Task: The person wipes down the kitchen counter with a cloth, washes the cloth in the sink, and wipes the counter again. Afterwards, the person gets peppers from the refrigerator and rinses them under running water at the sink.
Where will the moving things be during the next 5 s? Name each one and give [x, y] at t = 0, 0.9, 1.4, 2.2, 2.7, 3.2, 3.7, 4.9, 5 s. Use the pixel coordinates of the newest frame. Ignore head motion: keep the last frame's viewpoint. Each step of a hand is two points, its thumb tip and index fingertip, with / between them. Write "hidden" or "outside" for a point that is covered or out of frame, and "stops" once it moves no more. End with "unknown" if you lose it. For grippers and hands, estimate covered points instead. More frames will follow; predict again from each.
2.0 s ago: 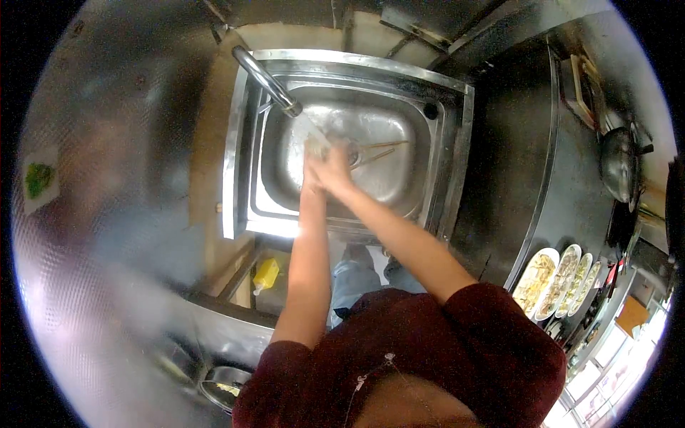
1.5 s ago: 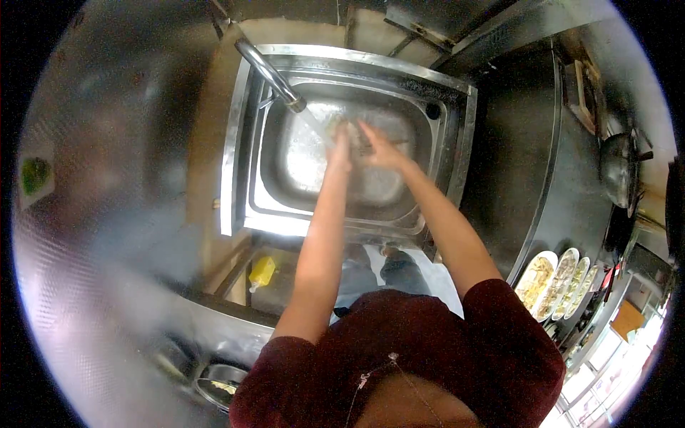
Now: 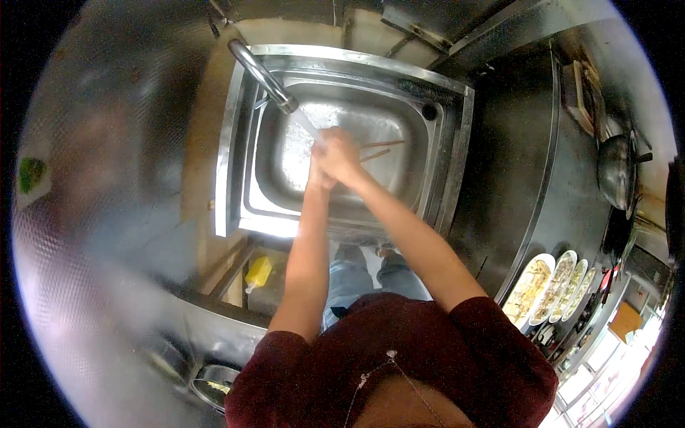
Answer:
beige cleaning cloth: [330, 144] [330, 146] [324, 137] [330, 140] [336, 155] [329, 155] [331, 187] [408, 179] [415, 178]
left hand: [327, 136]/[341, 129] [349, 143]/[325, 135] [340, 155]/[344, 151] [298, 133]/[277, 125] [339, 135]/[337, 134] [305, 141]/[318, 144] [366, 160]/[353, 177] [348, 162]/[346, 158] [348, 163]/[348, 161]
right hand: [314, 151]/[323, 135] [339, 131]/[320, 143] [316, 121]/[315, 122] [332, 137]/[333, 129] [343, 160]/[343, 144] [322, 150]/[325, 137] [321, 218]/[320, 212] [375, 206]/[378, 206] [377, 206]/[378, 205]

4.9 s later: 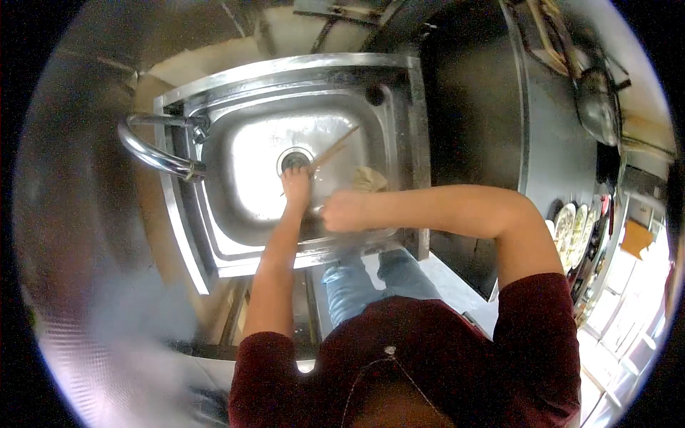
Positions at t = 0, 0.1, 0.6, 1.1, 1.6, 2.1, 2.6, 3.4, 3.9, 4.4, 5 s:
beige cleaning cloth: [368, 182] [373, 183] [445, 242] [484, 262] [528, 296] [500, 315] [365, 188] [418, 209] [511, 225] [568, 375] [542, 358]
pair of wooden chopsticks: [325, 154] [321, 153] [271, 133] [192, 107] [228, 135] [253, 130] [318, 159] [309, 167] [372, 253] [583, 373] [563, 342]
left hand: [305, 174]/[301, 171] [303, 177]/[303, 175] [240, 188]/[234, 170] [202, 152]/[196, 142] [253, 150]/[253, 143] [261, 164]/[247, 159] [304, 183]/[294, 180] [272, 175]/[266, 172] [212, 140]/[193, 133] [361, 336]/[340, 341] unknown
right hand: [341, 222]/[344, 222] [340, 226]/[341, 225] [397, 286]/[388, 278] [431, 305]/[427, 292] [489, 330]/[491, 322] [491, 296]/[492, 274] [321, 152]/[321, 131] [360, 165]/[368, 157] [457, 218]/[451, 213] [583, 372]/[586, 360] [558, 351]/[559, 346]

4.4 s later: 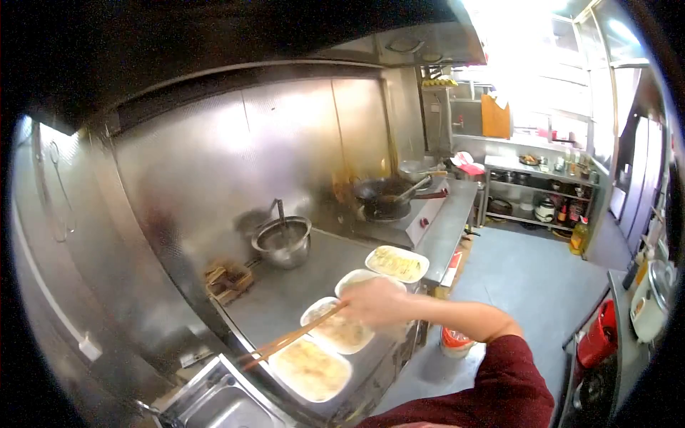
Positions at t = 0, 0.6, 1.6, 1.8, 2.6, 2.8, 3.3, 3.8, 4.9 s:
beige cleaning cloth: [394, 327] [529, 297] [521, 267] [530, 260] [529, 246] [546, 238] [558, 226] hidden hidden
pair of wooden chopsticks: [294, 335] [491, 280] [482, 255] [492, 251] [502, 235] [521, 227] [540, 215] [557, 236] hidden
left hand: [194, 427]/[185, 427] outside [377, 91]/[356, 78] [391, 110]/[370, 98] [438, 207]/[427, 197] [471, 325]/[463, 325] [492, 226]/[492, 229] [492, 135]/[490, 136] unknown
right hand: [343, 319]/[344, 312] [512, 279]/[510, 276] [505, 254]/[504, 256] [514, 248]/[513, 250] [516, 236]/[513, 237] [535, 228]/[533, 230] [550, 217]/[552, 221] [561, 237]/[563, 241] unknown

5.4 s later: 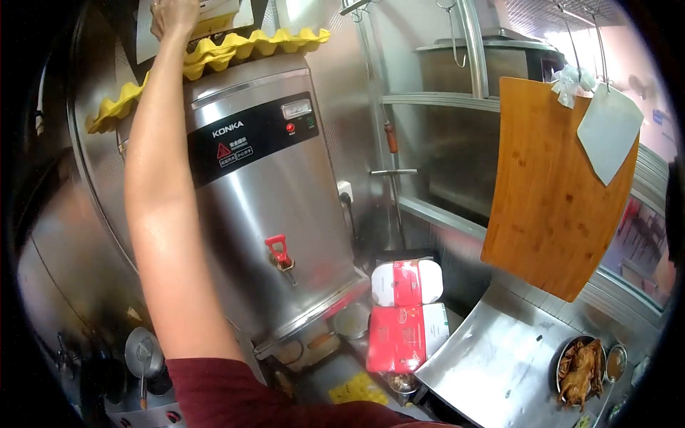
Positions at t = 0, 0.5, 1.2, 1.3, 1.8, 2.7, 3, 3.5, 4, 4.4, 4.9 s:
beige cleaning cloth: hidden hidden outside outside outside hidden hidden outside [127, 419] [147, 412] [124, 397]

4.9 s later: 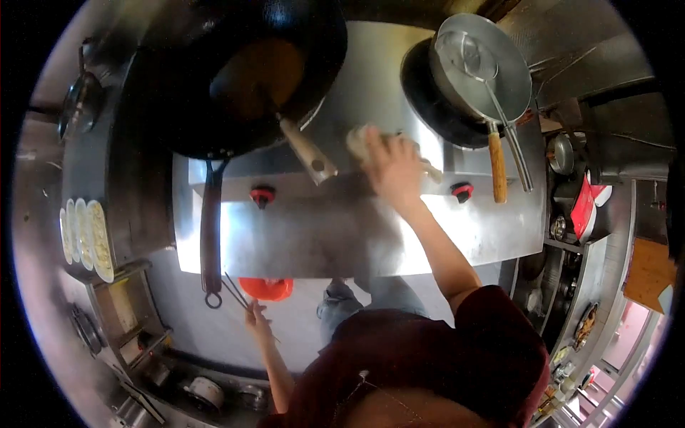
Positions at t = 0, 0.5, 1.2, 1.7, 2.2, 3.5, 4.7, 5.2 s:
beige cleaning cloth: [377, 148] [346, 18] [342, 134] [349, 78] [468, 162] [522, 131] [546, 175] [521, 155]
pair of wooden chopsticks: [240, 296] [258, 313] [245, 301] [280, 340] [261, 320] [339, 345] [332, 317] [335, 313]
left hand: [255, 303]/[256, 298] [273, 319]/[275, 317] [258, 309]/[263, 306] [288, 344]/[292, 341] [268, 329]/[274, 327] [351, 343]/[352, 344] [345, 334]/[344, 331] [348, 325]/[348, 327]
right hand: [365, 168]/[364, 138] [345, 27]/[348, 16] [344, 142]/[343, 112] [349, 87]/[347, 66] [452, 172]/[454, 155] [521, 146]/[528, 126] [540, 186]/[543, 176] [521, 163]/[520, 154]

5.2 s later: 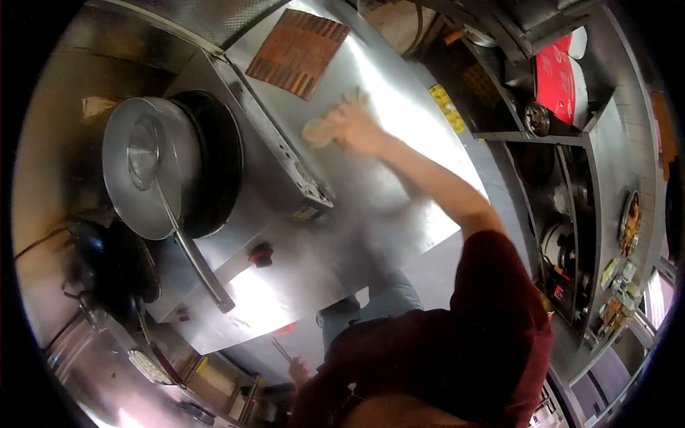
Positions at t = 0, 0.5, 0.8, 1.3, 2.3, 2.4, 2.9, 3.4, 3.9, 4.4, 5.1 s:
beige cleaning cloth: [327, 126] [333, 147] [323, 164] [337, 130] [254, 291] [246, 296] [276, 263] [222, 304] [185, 324] [194, 350] [136, 271]
pair of wooden chopsticks: [284, 352] [295, 352] [285, 354] [281, 354] [304, 380] [305, 382] [295, 373] [278, 371] [284, 387] [282, 385] [260, 380]
left hand: [297, 358]/[302, 357] [311, 362]/[310, 359] [296, 361]/[301, 359] [292, 360]/[297, 358] [311, 382]/[316, 379] [314, 386]/[319, 383] [302, 379]/[308, 376] [286, 379]/[291, 376] [290, 391]/[294, 387] [285, 387]/[292, 383] [263, 383]/[268, 380]
right hand: [343, 132]/[321, 131] [340, 144]/[320, 139] [334, 178]/[317, 170] [337, 145]/[321, 128] [252, 300]/[242, 293] [254, 306]/[242, 301] [281, 274]/[269, 269] [232, 306]/[223, 309] [194, 329]/[185, 327] [200, 352]/[194, 354] [138, 274]/[130, 267]

